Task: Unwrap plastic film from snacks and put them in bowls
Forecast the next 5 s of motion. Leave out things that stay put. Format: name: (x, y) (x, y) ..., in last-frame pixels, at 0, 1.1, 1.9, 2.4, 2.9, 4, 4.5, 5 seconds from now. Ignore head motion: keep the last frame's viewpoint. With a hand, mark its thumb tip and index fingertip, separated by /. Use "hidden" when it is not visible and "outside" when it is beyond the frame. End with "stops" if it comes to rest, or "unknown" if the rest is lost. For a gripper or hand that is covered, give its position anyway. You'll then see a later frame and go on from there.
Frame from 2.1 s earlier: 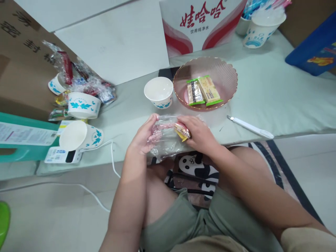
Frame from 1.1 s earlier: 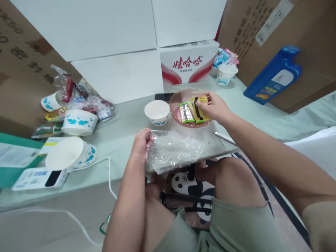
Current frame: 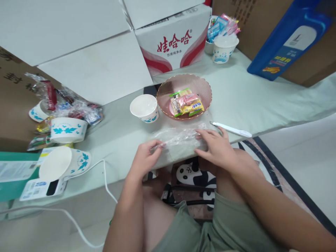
clear plastic film: (180, 140) (180, 144) (184, 151) (183, 154) (189, 146) (187, 138) (181, 128) hidden
left hand: (162, 147)/(166, 148) (149, 136)/(148, 135) (180, 143)/(178, 140) (173, 138)/(172, 146) (184, 147)/(179, 143) (176, 141)/(173, 136) (163, 136)/(161, 132) (135, 132)/(134, 133)
right hand: (197, 146)/(195, 139) (188, 156)/(182, 154) (191, 143)/(191, 140) (198, 136)/(194, 143) (191, 141)/(192, 136) (191, 145)/(196, 145) (176, 131)/(182, 132) unknown

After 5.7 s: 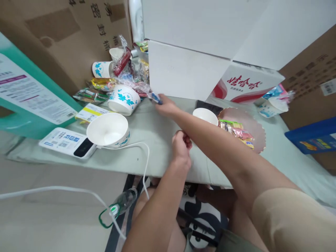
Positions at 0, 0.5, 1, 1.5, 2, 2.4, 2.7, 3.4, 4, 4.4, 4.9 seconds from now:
blue and white snack packets: (154, 98) (228, 153) (224, 164) (214, 151) (219, 151) (218, 149) (217, 148) (223, 156) (235, 159) (225, 158) (217, 163)
clear plastic film: (153, 97) (228, 153) (224, 164) (215, 151) (220, 152) (220, 150) (217, 147) (228, 157) (227, 160) (220, 175) (218, 181)
white utility knife: (276, 179) (276, 179) (273, 174) (294, 178) (262, 158) (263, 170) (279, 171) outside stops
left hand: (185, 132)/(182, 137) (246, 166)/(233, 150) (248, 172)/(232, 154) (228, 158)/(221, 135) (231, 157)/(226, 142) (231, 156)/(224, 142) (231, 156)/(223, 141) (209, 147)/(207, 143) (237, 170)/(240, 174) (227, 163)/(220, 153) (229, 153)/(225, 157)
right hand: (155, 105)/(155, 98) (237, 178)/(231, 163) (274, 178)/(270, 169) (281, 180)/(275, 180) (249, 163)/(238, 160) (253, 173)/(243, 170) (270, 173)/(260, 166) (262, 170)/(260, 169) (253, 167)/(246, 166) (250, 176)/(242, 172) (233, 178)/(226, 154)

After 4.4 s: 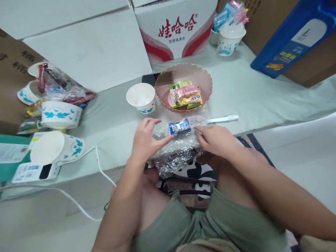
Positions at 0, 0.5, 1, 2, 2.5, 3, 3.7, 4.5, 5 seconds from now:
blue and white snack packets: (180, 127) (174, 135) (187, 125) (181, 76) stops
clear plastic film: (177, 146) (177, 151) (175, 152) (169, 154) (181, 137) (180, 140) (178, 138) (185, 125) (184, 120)
left hand: (169, 134)/(162, 127) (167, 124)/(168, 129) unknown
right hand: (198, 135)/(197, 134) (183, 144)/(173, 125) (185, 132)/(180, 119) (189, 135)/(185, 132) (205, 114)/(212, 113) (210, 103)/(213, 102) (207, 110)/(205, 121) (225, 98)/(227, 102) (210, 111)/(217, 109)

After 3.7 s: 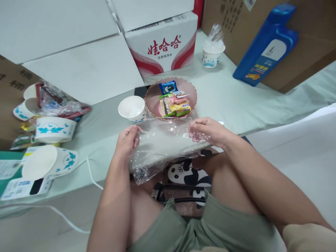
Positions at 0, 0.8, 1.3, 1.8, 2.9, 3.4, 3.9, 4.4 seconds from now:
clear plastic film: (165, 147) (171, 135) (171, 130) (181, 139) (179, 139) (173, 169) (167, 140) (169, 122)
left hand: (140, 124)/(141, 132) (152, 138)/(151, 133) (150, 132)/(148, 129) (147, 130)/(150, 131) (137, 131)/(138, 131) (149, 146)/(150, 128) (133, 130)/(132, 123) (156, 136)/(147, 124)
right hand: (188, 122)/(190, 130) (204, 110)/(207, 113) (192, 122)/(199, 120) (198, 120)/(200, 119) (207, 119)/(210, 114) (193, 130)/(193, 126) (177, 134)/(183, 135) (180, 129)/(184, 118)

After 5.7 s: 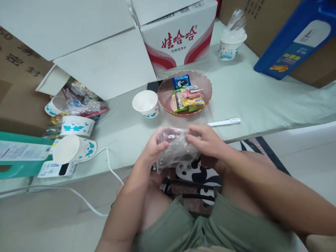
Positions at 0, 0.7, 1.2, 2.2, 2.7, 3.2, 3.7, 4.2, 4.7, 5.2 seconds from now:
clear plastic film: (176, 148) (182, 136) (181, 139) (173, 130) (157, 116) (146, 105) stops
film-wrapped red snack sticks: (96, 111) (96, 111) (96, 111) (96, 111) (96, 111) (96, 111) (92, 115) (123, 113) (173, 132) (182, 134)
left hand: (172, 142)/(173, 135) (175, 134)/(169, 132) (172, 141)/(170, 135) (159, 126)/(157, 124) (133, 122)/(133, 125) (123, 125)/(120, 131) (120, 128)/(117, 135) (119, 123)/(126, 115) (176, 135)/(174, 128) (185, 155)/(185, 137)
right hand: (186, 137)/(189, 141) (185, 129)/(188, 128) (188, 136)/(191, 132) (174, 134)/(180, 135) (150, 109)/(148, 111) (114, 108)/(110, 106) (102, 120)/(94, 111) (134, 126)/(129, 103) (185, 145)/(187, 147) (194, 136)/(196, 119)

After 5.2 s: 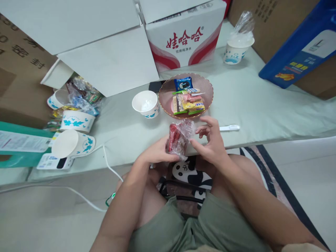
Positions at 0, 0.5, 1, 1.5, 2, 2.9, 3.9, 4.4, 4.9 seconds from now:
white utility knife: (226, 128) (226, 128) (226, 128) (221, 128) (206, 143) (195, 145) (235, 127) stops
film-wrapped red snack sticks: (179, 139) (183, 134) (183, 134) (181, 134) (186, 133) (175, 126) (171, 141) (175, 141) (175, 140)
left hand: (181, 159)/(182, 141) (181, 150)/(175, 121) (182, 152)/(187, 130) (184, 143)/(184, 132) (195, 152)/(190, 134) (182, 137)/(179, 136) (161, 136)/(160, 133) (147, 131)/(145, 130) (148, 131)/(146, 129)
right hand: (190, 141)/(193, 124) (196, 130)/(197, 118) (190, 138)/(184, 139) (225, 131)/(223, 128) (197, 146)/(202, 150) (189, 140)/(194, 142) (183, 146)/(172, 139) (219, 136)/(210, 134) (193, 148)/(188, 148)

